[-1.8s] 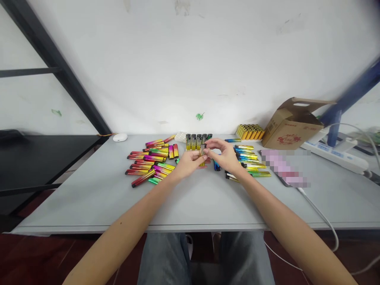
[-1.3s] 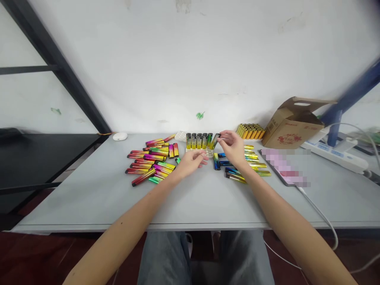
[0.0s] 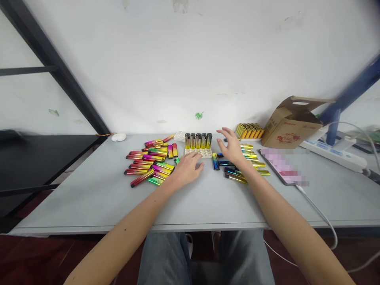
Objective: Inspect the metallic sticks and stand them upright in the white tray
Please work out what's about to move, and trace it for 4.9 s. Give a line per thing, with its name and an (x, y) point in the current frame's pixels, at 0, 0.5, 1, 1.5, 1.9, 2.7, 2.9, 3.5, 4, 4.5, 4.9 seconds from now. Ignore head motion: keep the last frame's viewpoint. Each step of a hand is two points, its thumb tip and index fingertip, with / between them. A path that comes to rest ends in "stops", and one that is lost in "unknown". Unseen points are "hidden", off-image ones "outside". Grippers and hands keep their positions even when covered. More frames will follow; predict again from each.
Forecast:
silver-gold metallic lighter: hidden hidden (233, 145) (224, 146) (222, 147) (236, 132) (222, 139) (217, 142) (206, 149) (195, 146) (189, 148)
left hand: (202, 163)/(203, 157) (202, 164)/(205, 162) (200, 165)/(205, 158) (199, 164)/(205, 156) (199, 165)/(206, 157) (202, 163)/(207, 157) (200, 159)/(205, 155) (199, 156)/(203, 155) (209, 157)/(208, 152) (203, 149)/(201, 149) (197, 142)/(197, 150)
right hand: (219, 139)/(217, 132) (243, 138)/(238, 136) (235, 146)/(230, 145) (227, 147)/(222, 144) (222, 148)/(220, 147) (232, 132)/(232, 130) (222, 140)/(217, 137) (219, 136)/(212, 137) (207, 148)/(205, 149) (226, 130)/(212, 134) (235, 130)/(224, 133)

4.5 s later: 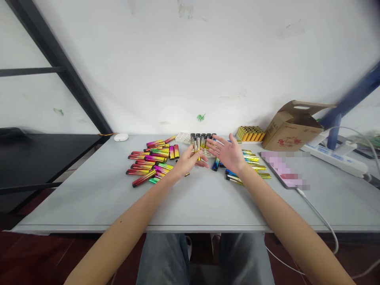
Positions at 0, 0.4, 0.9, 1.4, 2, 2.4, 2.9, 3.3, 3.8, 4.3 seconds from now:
silver-gold metallic lighter: (198, 147) (192, 150) (191, 154) (193, 155) (193, 156) (194, 157) (200, 157) (199, 155) (200, 154) (204, 146)
left hand: (206, 150)/(203, 150) (199, 144)/(199, 151) (192, 139)/(194, 153) (195, 146)/(195, 154) (195, 148)/(196, 154) (196, 146)/(197, 155) (202, 150)/(204, 154) (204, 150)/(207, 150) (210, 154)/(210, 154) (206, 155)/(205, 152)
right hand: (229, 132)/(215, 136) (237, 132)/(226, 135) (237, 133)/(226, 137) (237, 133)/(225, 138) (237, 134)/(225, 137) (238, 134)/(225, 137) (238, 134)/(225, 137) (240, 131)/(225, 134) (207, 149)/(204, 148) (208, 143)/(209, 139)

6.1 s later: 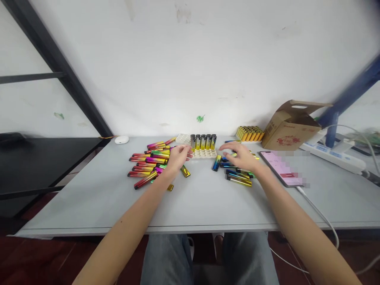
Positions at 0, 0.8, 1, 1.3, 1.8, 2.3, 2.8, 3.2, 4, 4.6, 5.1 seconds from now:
silver-gold metallic lighter: (239, 180) (239, 180) (242, 180) (230, 180) (216, 167) (210, 152) (225, 147) (227, 146) (234, 149) (229, 149) (230, 149)
left hand: (190, 149)/(192, 149) (215, 176)/(219, 172) (229, 195)/(237, 182) (224, 188)/(231, 180) (211, 168)/(214, 166) (209, 157)/(205, 151) (199, 155)/(199, 148) (202, 163)/(202, 155) (204, 164)/(204, 162) stops
right hand: (227, 155)/(220, 151) (229, 167)/(227, 163) (229, 166)/(226, 161) (226, 161)/(224, 157) (223, 152)/(220, 152) (210, 160)/(207, 153) (221, 151)/(219, 149) (236, 137)/(219, 141) (233, 140)/(235, 151) (229, 142)/(231, 152) (229, 143)/(231, 152)

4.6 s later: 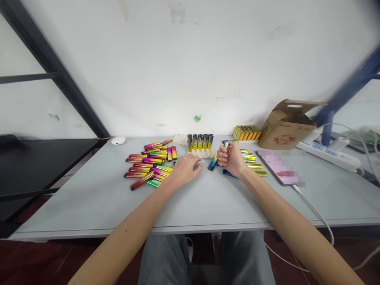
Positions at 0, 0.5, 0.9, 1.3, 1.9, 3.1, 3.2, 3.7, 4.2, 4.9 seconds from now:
silver-gold metallic lighter: (226, 149) (226, 149) (227, 149) (226, 150) (222, 149) (195, 146) stops
silver-gold metallic lighter: hidden hidden (253, 166) (253, 166) (253, 166) (253, 166) (253, 166) (253, 166) (250, 165) (222, 140)
left hand: (201, 164)/(201, 162) (201, 165)/(202, 163) (201, 165)/(202, 164) (201, 166)/(202, 164) (199, 163)/(200, 161) (190, 156)/(189, 157) stops
right hand: (226, 141)/(228, 151) (226, 143)/(227, 151) (227, 140)/(228, 151) (224, 143)/(226, 152) (224, 139)/(219, 144) (200, 145)/(196, 139) (200, 146)/(197, 139) (221, 139)/(217, 143) (245, 165)/(242, 159) (220, 137)/(221, 137)

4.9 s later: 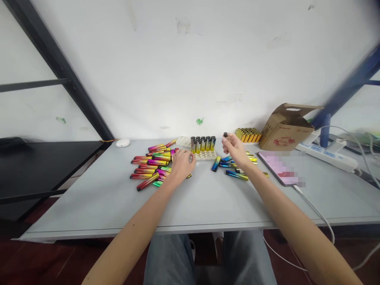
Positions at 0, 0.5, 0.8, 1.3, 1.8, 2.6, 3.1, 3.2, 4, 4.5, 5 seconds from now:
silver-gold metallic lighter: (226, 142) (216, 149) (220, 150) (213, 148) (205, 152) (197, 157) (195, 158) (195, 158) (199, 160) (197, 159) (203, 159)
left hand: (193, 157)/(193, 159) (194, 157)/(195, 159) (197, 157)/(198, 159) (205, 159)/(206, 158) (210, 158)/(208, 158) (199, 153)/(201, 153) (193, 147)/(195, 157) (193, 148)/(195, 157) (198, 153)/(200, 159) (195, 149)/(199, 157) (206, 153)/(206, 155)
right hand: (223, 139)/(223, 139) (216, 138)/(213, 148) (221, 139)/(218, 148) (216, 142)/(213, 145) (213, 144)/(207, 143) (240, 133)/(220, 135) (243, 133)/(221, 136) (243, 133)/(221, 135) (242, 132)/(221, 136) (242, 132)/(220, 136) (217, 143)/(212, 144)

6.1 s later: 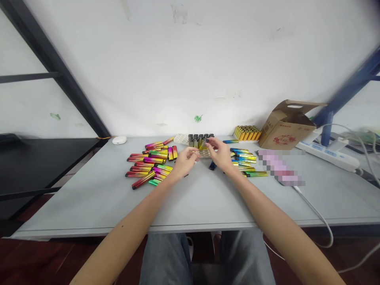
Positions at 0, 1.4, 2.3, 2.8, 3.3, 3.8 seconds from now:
left hand: (200, 154)/(199, 153) (202, 159)/(203, 162) (201, 162)/(203, 165) (201, 163)/(205, 157) (202, 162)/(205, 148) (203, 162)/(205, 148)
right hand: (207, 143)/(206, 141) (206, 147)/(203, 138) (249, 148)/(248, 150) (253, 149)/(242, 149) (252, 149)/(245, 151) (252, 150)/(250, 151)

